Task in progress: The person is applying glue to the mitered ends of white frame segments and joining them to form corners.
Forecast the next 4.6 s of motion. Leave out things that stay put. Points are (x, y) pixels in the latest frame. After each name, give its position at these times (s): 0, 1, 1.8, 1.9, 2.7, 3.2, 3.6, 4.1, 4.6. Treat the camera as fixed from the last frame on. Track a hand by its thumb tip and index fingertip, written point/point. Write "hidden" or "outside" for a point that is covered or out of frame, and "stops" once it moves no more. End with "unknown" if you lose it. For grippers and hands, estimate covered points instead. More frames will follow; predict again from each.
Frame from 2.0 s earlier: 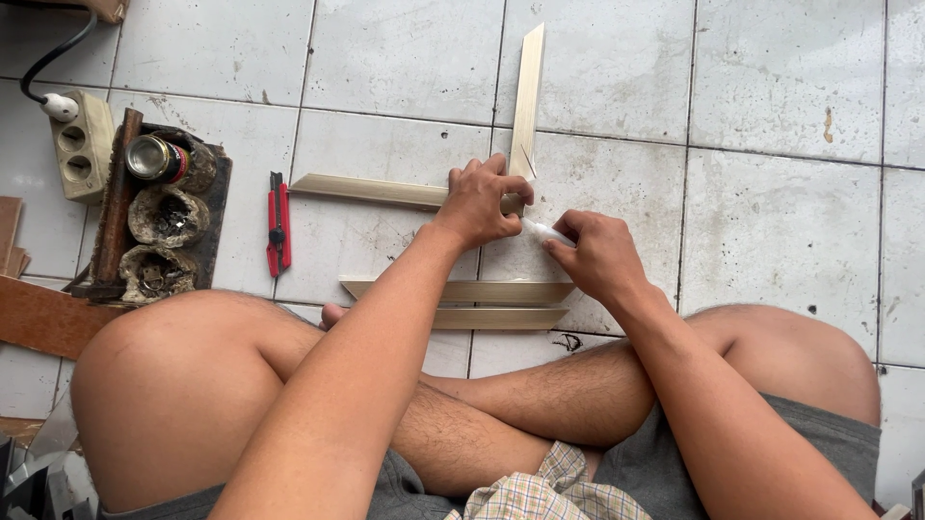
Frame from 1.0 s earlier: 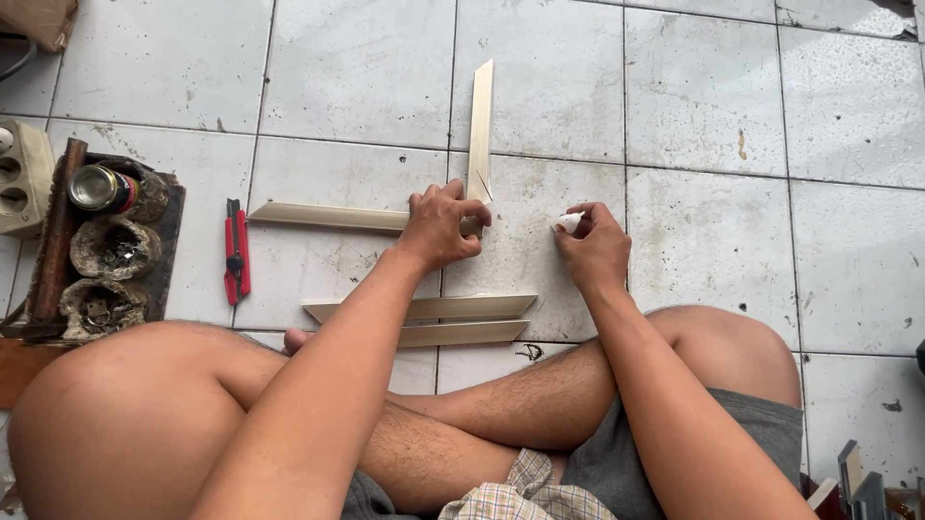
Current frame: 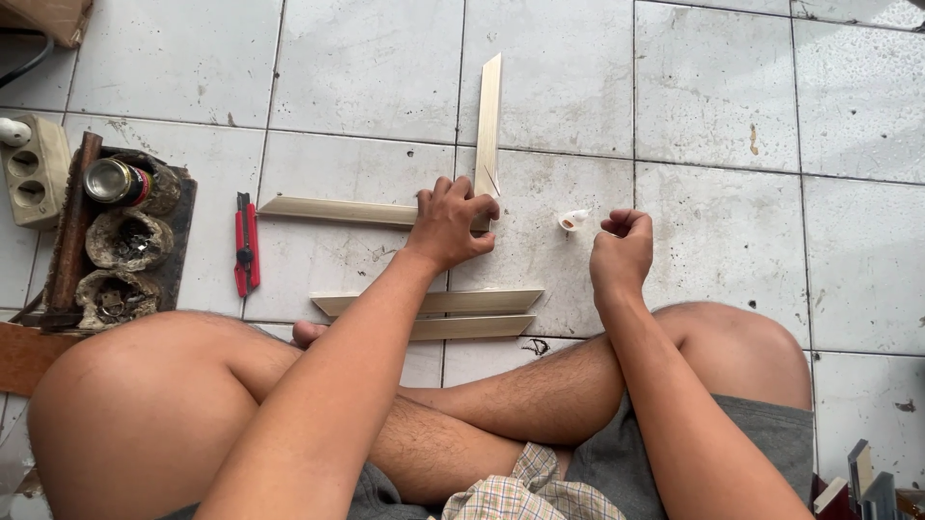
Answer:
L-shaped white frame corner: (484, 214) (478, 214) (479, 212) (486, 213) (479, 251) (477, 271) (485, 263) (487, 264) (481, 256)
left hand: (486, 233)/(490, 218) (461, 157)/(459, 173) (453, 226)/(451, 198) (461, 227)/(459, 198) (423, 236)/(417, 255) (442, 218)/(415, 190) (452, 217)/(431, 196) (458, 214)/(434, 189) (475, 221)/(454, 177)
right hand: (608, 248)/(615, 217) (553, 211)/(549, 213) (538, 227)/(516, 234) (539, 219)/(515, 230) (494, 212)/(483, 223) (537, 255)/(522, 245) (514, 240)/(511, 224) (527, 236)/(520, 220) (514, 254)/(527, 250)

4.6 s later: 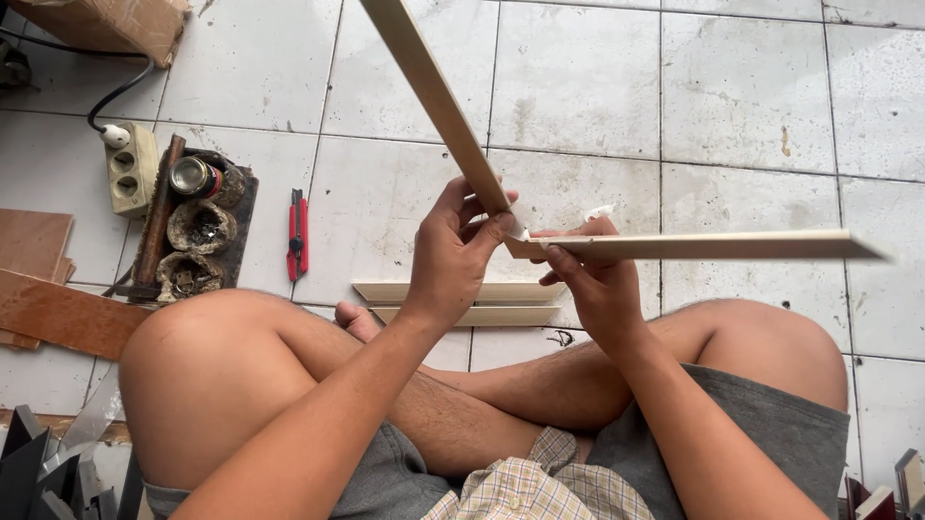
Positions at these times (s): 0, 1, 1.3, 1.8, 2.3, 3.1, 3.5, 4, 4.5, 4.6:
small white glue bottle: (598, 214) (598, 214) (598, 214) (598, 214) (598, 214) (589, 221) (573, 251) (561, 251) stops
L-shaped white frame corner: (519, 244) (509, 240) (511, 239) (509, 235) (500, 236) (507, 237) (510, 240) stops
left hand: (514, 213)/(497, 178) (515, 247)/(518, 211) (512, 248)/(518, 213) (514, 244)/(513, 214) (509, 238)/(508, 210) (513, 240)/(516, 216) (515, 240)/(519, 223) stops
right hand: (549, 250)/(562, 247) (524, 251)/(537, 249) (517, 256)/(527, 227) (510, 264)/(520, 212) (629, 220)/(646, 186) (575, 224)/(572, 214) (559, 264)/(554, 248) (547, 264)/(544, 248) stops

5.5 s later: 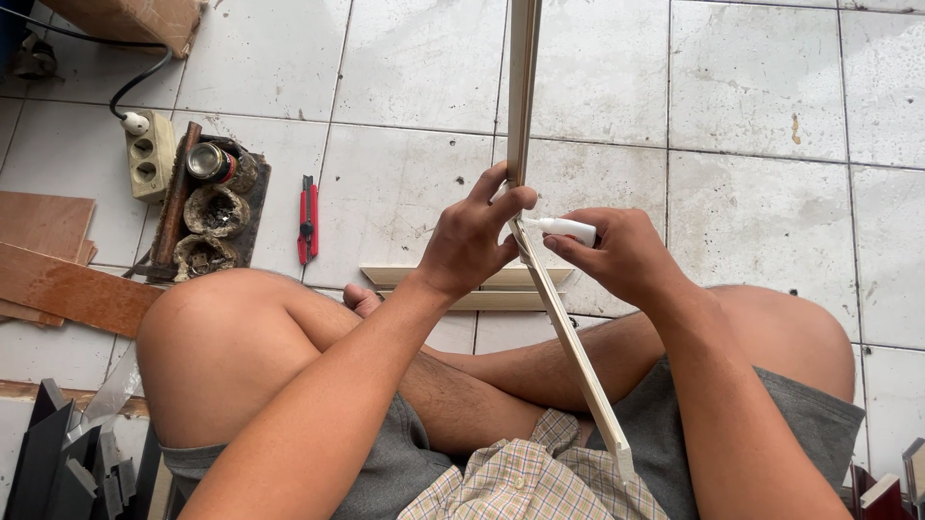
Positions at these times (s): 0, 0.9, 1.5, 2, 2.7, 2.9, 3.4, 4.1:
small white glue bottle: (565, 228) (564, 227) (593, 211) (591, 201) (587, 204) (588, 203) (581, 211) (583, 216)
L-shaped white frame corner: (516, 224) (515, 225) (512, 223) (508, 217) (507, 218) (510, 218) (530, 204) (532, 207)
left hand: (520, 227)/(528, 207) (517, 227)/(527, 207) (514, 226)/(525, 201) (508, 225)/(520, 193) (509, 225)/(519, 193) (510, 226)/(519, 191) (540, 231)/(515, 185) (513, 221)/(517, 187)
right hand: (552, 243)/(552, 230) (553, 241)/(551, 232) (571, 215)/(573, 205) (579, 209)/(577, 191) (576, 215)/(570, 193) (577, 213)/(569, 193) (568, 220)/(558, 214) (568, 223)/(566, 217)

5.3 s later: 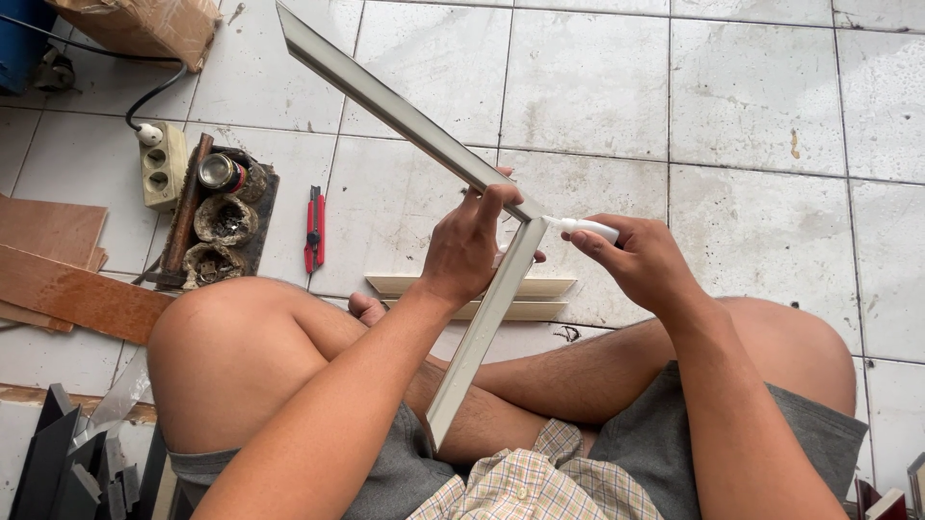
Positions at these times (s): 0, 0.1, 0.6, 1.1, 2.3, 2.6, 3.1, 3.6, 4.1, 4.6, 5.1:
small white glue bottle: (585, 228) (587, 228) (588, 229) (588, 227) (611, 228) stops
L-shaped white frame corner: (533, 220) (534, 220) (534, 220) (533, 219) (537, 208) (535, 208) (541, 219) (540, 226) (508, 220) (526, 234) (534, 237)
left hand: (520, 234)/(518, 202) (521, 235)/(516, 201) (525, 236)/(517, 202) (524, 236)/(517, 201) (552, 250)/(506, 195) (550, 250)/(505, 193) (552, 253)/(517, 197) (540, 239)/(525, 198) (539, 238)/(498, 206) (528, 191)/(498, 181) (481, 172)/(489, 187)
right hand: (575, 235)/(570, 230) (577, 233)/(572, 230) (577, 233)/(573, 231) (578, 233)/(572, 229) (606, 243)/(607, 223) (620, 247)/(613, 216) (588, 190)/(598, 175) (547, 198)/(565, 176) (605, 194)/(564, 195) (617, 177)/(572, 184) (625, 169)/(568, 182)

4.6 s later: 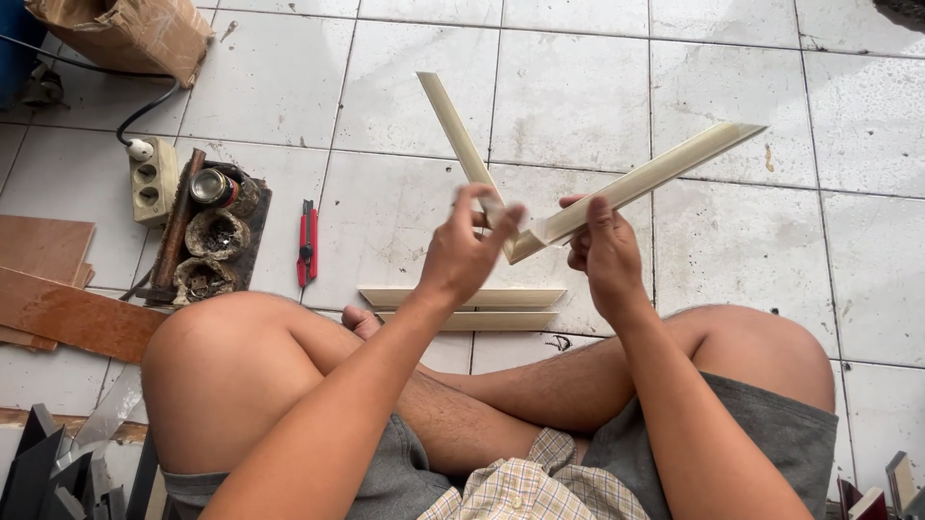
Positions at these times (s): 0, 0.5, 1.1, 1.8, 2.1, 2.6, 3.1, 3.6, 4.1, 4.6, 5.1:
L-shaped white frame corner: (517, 248) (525, 251) (515, 243) (492, 202) stops
longer white mitered frame segment: (470, 298) (470, 298) (470, 298) (470, 298) (470, 298) (464, 282) (518, 208) (544, 226) (537, 235) (532, 239) (492, 227)
left hand: (521, 208)/(491, 197) (475, 189)/(481, 203) (457, 211)/(463, 224) (472, 190)/(460, 190) (492, 187)/(486, 247) (474, 230)/(473, 242) (503, 245)/(502, 228) (522, 254)/(498, 269) (516, 256)/(494, 262) (519, 257)/(495, 264) (498, 233)/(481, 182)
right hand: (605, 194)/(562, 201) (612, 187)/(558, 199) (570, 213)/(523, 239) (538, 248)/(537, 240) (518, 292)/(515, 272) (514, 288)/(515, 277) (497, 268)/(491, 260) (598, 210)/(586, 198) (630, 213)/(648, 214) (597, 211)/(620, 202) (601, 219)/(586, 237)

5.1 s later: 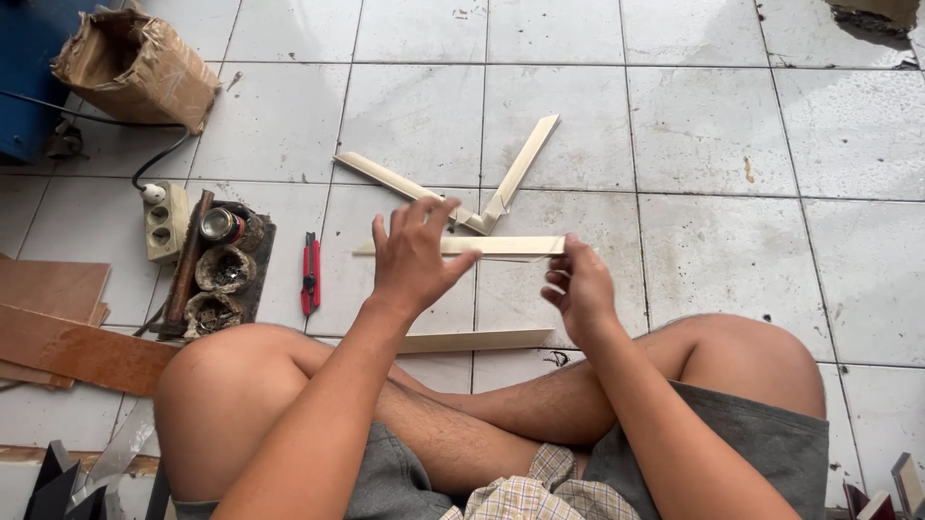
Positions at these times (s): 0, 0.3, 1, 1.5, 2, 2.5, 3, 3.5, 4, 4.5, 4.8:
longer white mitered frame segment: (462, 247) (429, 232) (403, 229) (403, 229) (403, 229) (403, 229) (403, 229) (418, 233) (422, 238) (416, 270) (414, 266)
shorter white mitered frame segment: (470, 341) (470, 341) (471, 295) (458, 218) (457, 220) (470, 223) (489, 195) (539, 210) (531, 209) stops
left hand: (475, 252)/(456, 206) (460, 232)/(438, 196) (467, 269)/(456, 287) (473, 242)/(470, 243) (474, 249)/(471, 247) (480, 258)/(477, 254) (468, 211)/(473, 213) (478, 295)/(488, 278) (491, 284)/(501, 266) (492, 295)/(490, 275) (495, 298)/(494, 274)
right hand: (572, 233)/(561, 252) (495, 279)/(494, 268) (491, 321)/(494, 303) (497, 285)/(473, 273) (485, 289)/(492, 268) (487, 275)/(500, 264) (503, 268)/(498, 267) (520, 266)/(533, 261) (517, 268)/(529, 263) (513, 271)/(521, 273) (515, 274)/(522, 278)

